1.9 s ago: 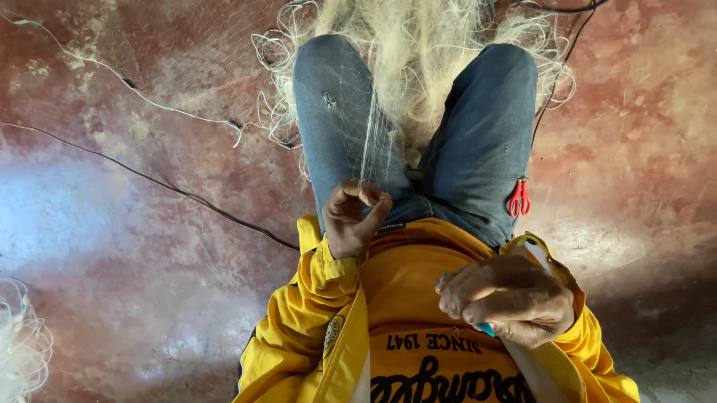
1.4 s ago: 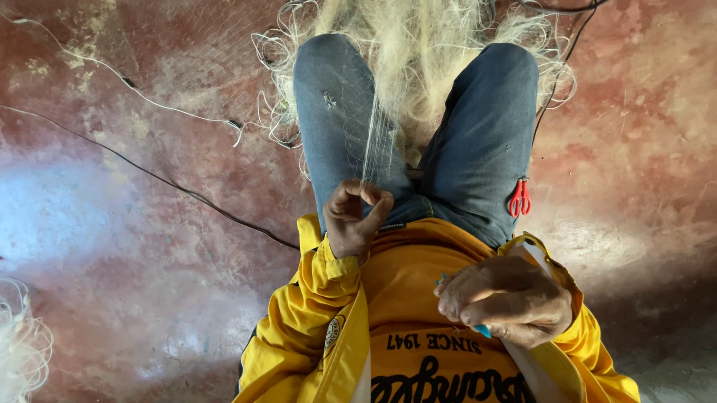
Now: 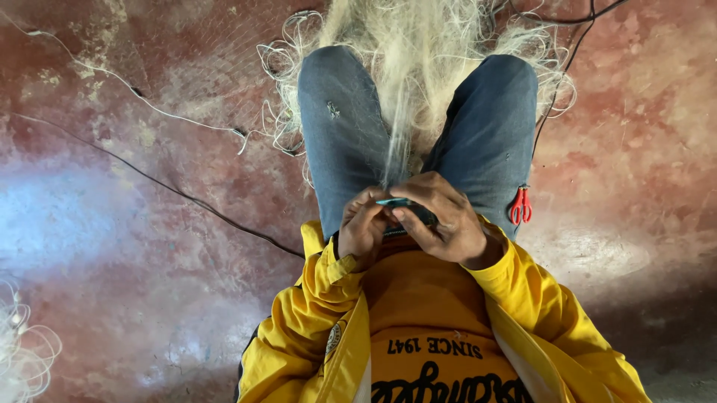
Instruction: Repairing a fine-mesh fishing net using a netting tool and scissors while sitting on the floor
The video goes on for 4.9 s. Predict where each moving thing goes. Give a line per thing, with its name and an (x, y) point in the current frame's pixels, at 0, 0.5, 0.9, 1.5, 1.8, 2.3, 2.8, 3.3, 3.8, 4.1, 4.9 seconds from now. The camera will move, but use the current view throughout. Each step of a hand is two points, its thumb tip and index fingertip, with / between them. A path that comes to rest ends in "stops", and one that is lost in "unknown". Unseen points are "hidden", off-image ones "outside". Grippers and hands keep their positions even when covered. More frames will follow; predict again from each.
blue netting needle: (403, 205) (487, 220) (492, 251) (449, 263) (415, 286) (411, 247) (408, 215) (403, 247) (408, 202) (404, 212) (430, 215)
left hand: (380, 199)/(387, 203) (384, 183)/(383, 203) (391, 182)/(378, 202) (373, 184)/(368, 194) (390, 200)/(366, 198) (370, 217)/(367, 200) (365, 218)/(377, 201) (345, 206)/(395, 199) (345, 190)/(383, 195) (344, 188)/(391, 196) (410, 218)/(395, 195)
right hand: (398, 208)/(387, 191) (489, 229)/(477, 221) (495, 256)/(479, 248) (451, 268)/(434, 267) (417, 284)/(396, 287) (425, 209)/(420, 205) (407, 213)/(398, 206) (405, 250)/(390, 243) (406, 199)/(402, 189) (399, 215)/(396, 202) (421, 227)/(409, 209)

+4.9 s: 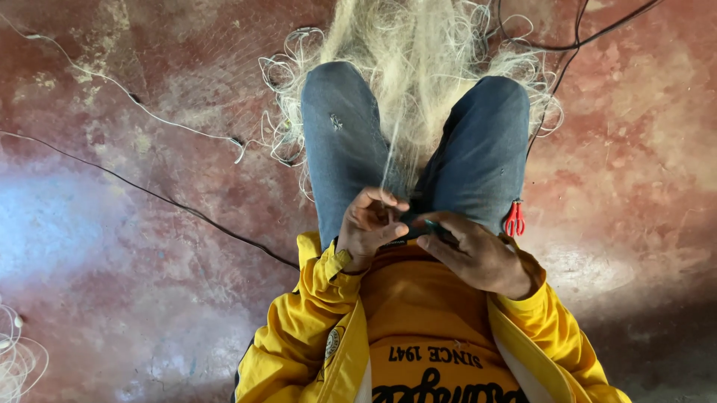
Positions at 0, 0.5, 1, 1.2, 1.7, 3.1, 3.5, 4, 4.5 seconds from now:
red-handled scissors: (514, 218) (514, 218) (514, 218) (514, 218) (514, 218) (500, 241) (470, 231) (482, 228) (484, 229)
blue netting needle: (431, 225) (506, 245) (534, 238) (551, 227) (551, 231) (512, 254) (478, 241) (496, 245) (496, 245)
fine-mesh white fishing net: (410, 85) (413, 85) (415, 88) (416, 88) (421, 82) (442, 81) (451, 72) stops
left hand: (410, 228)/(396, 205) (403, 220)/(392, 206) (408, 228)/(393, 210) (410, 226)/(397, 212) (440, 220)/(436, 205) (465, 223)/(457, 215) (461, 226)/(449, 224) (466, 230)/(456, 227) (464, 231)/(455, 227)
right hand: (423, 236)/(411, 219) (488, 263)/(481, 253) (514, 256)/(511, 248) (532, 241)/(525, 232) (534, 230)/(520, 224) (485, 270)/(491, 248) (468, 249)/(472, 222) (473, 235)/(482, 216) (476, 232)/(482, 217)

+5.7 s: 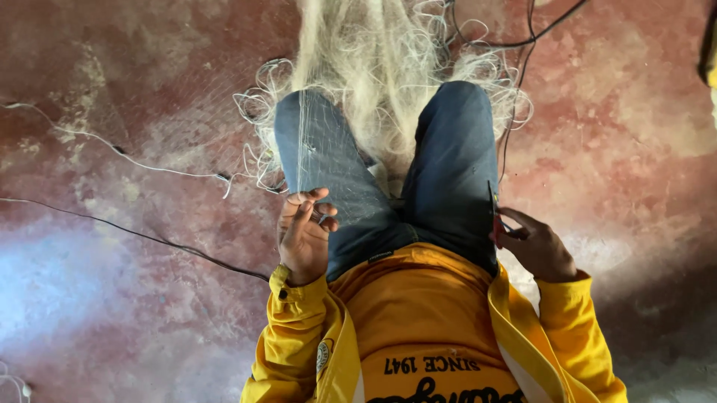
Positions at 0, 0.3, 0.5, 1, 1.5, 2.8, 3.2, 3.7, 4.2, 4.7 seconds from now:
red-handled scissors: (495, 218) (495, 229) (498, 232) (496, 228) (490, 214) stops
blue netting needle: hidden hidden hidden hidden (509, 206) hidden hidden (351, 235) (328, 160) (337, 183)
fine-mesh white fishing net: (370, 90) (365, 90) (363, 91) (364, 92) (355, 92) (362, 86) (366, 86) (370, 80) (365, 74) (362, 53)
left hand: (308, 205)/(310, 200) (282, 209)/(290, 204) (268, 214)/(277, 208) (275, 213)/(285, 207) (262, 215)/(272, 209) (132, 288)/(158, 260) (154, 265)/(178, 242) (36, 373)/(47, 344) outside outside/(39, 368)
right hand: (489, 235)/(491, 210) (489, 244)/(492, 223) (491, 246)/(492, 226) (492, 233)/(490, 214) (490, 222)/(502, 215) (338, 230)/(328, 226) (350, 289)/(340, 282) (341, 247)/(325, 230) (314, 169)/(293, 139) (330, 189)/(324, 178)

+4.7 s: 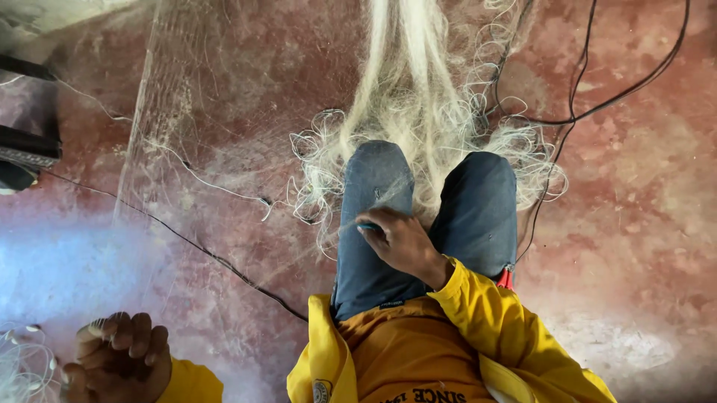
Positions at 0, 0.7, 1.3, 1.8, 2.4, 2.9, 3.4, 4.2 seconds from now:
blue netting needle: (369, 226) (413, 240) (452, 246) (402, 146) (443, 194) (458, 240) (436, 256) (409, 270)
fine-mesh white fishing net: (408, 125) (415, 132) (419, 122) (404, 109) (420, 130) (411, 136) (402, 136) (394, 155)
left hand: (71, 365)/(108, 332) (116, 306)/(147, 283) (151, 276)/(181, 268) (320, 272)/(355, 253) (89, 268)/(115, 266) (285, 170)/(278, 165) (417, 217)/(419, 197) (346, 240)/(348, 239)
right hand: (361, 230)/(358, 220) (399, 242)/(394, 233) (435, 241)/(429, 228) (408, 158)/(413, 146) (427, 193)/(435, 201) (441, 237)/(440, 234) (423, 256)/(424, 250) (399, 270)/(397, 263)

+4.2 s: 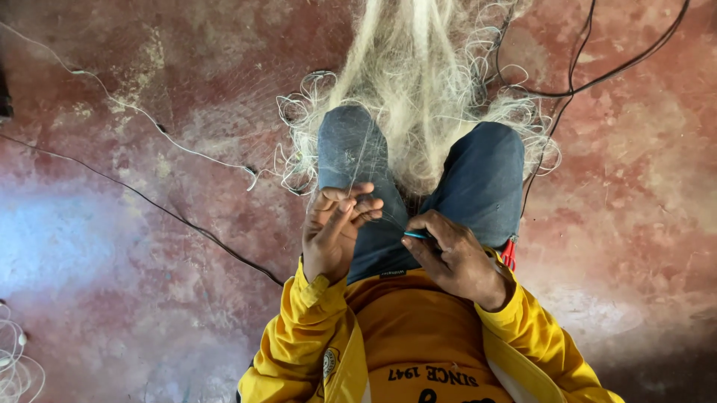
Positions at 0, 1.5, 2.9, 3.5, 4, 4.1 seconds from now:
red-handled scissors: (509, 254) (510, 258) (416, 219) stops
blue netting needle: (418, 236) hidden (432, 226) stops
left hand: (348, 204)/(351, 203) (375, 209)/(361, 207) (387, 217)/(377, 216) stops
right hand: (407, 236)/(405, 229) (504, 266)/(516, 253) (416, 224)/(418, 206) (416, 223)/(415, 204) (424, 224)/(419, 208) (423, 224)/(418, 208)

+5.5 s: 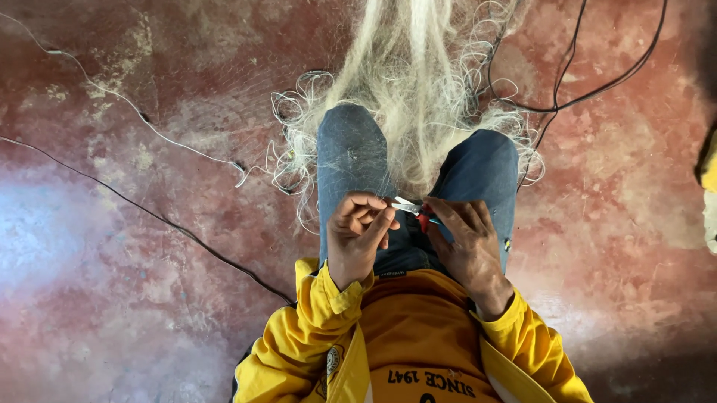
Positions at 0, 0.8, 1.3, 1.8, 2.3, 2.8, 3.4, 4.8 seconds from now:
red-handled scissors: (420, 212) (425, 222) (419, 192) (419, 213) (412, 230) (396, 257) (394, 252) (387, 254)
blue netting needle: (437, 222) (444, 213) (423, 203) (422, 224) (420, 248) (418, 273) (417, 272) hidden
left hand: (390, 210)/(382, 208) (382, 208)/(374, 205) (361, 220)/(359, 216) (353, 208)/(347, 208) (362, 203)/(342, 216) (349, 204)/(334, 222) (357, 209)/(336, 226) (371, 221)/(350, 238)
right hand: (422, 216)/(423, 200) (416, 235)/(425, 201) (399, 222)/(400, 187) (407, 249)/(403, 217) (407, 267)/(393, 234) (401, 292)/(384, 270) (400, 285)/(385, 273) (393, 289)/(375, 271)

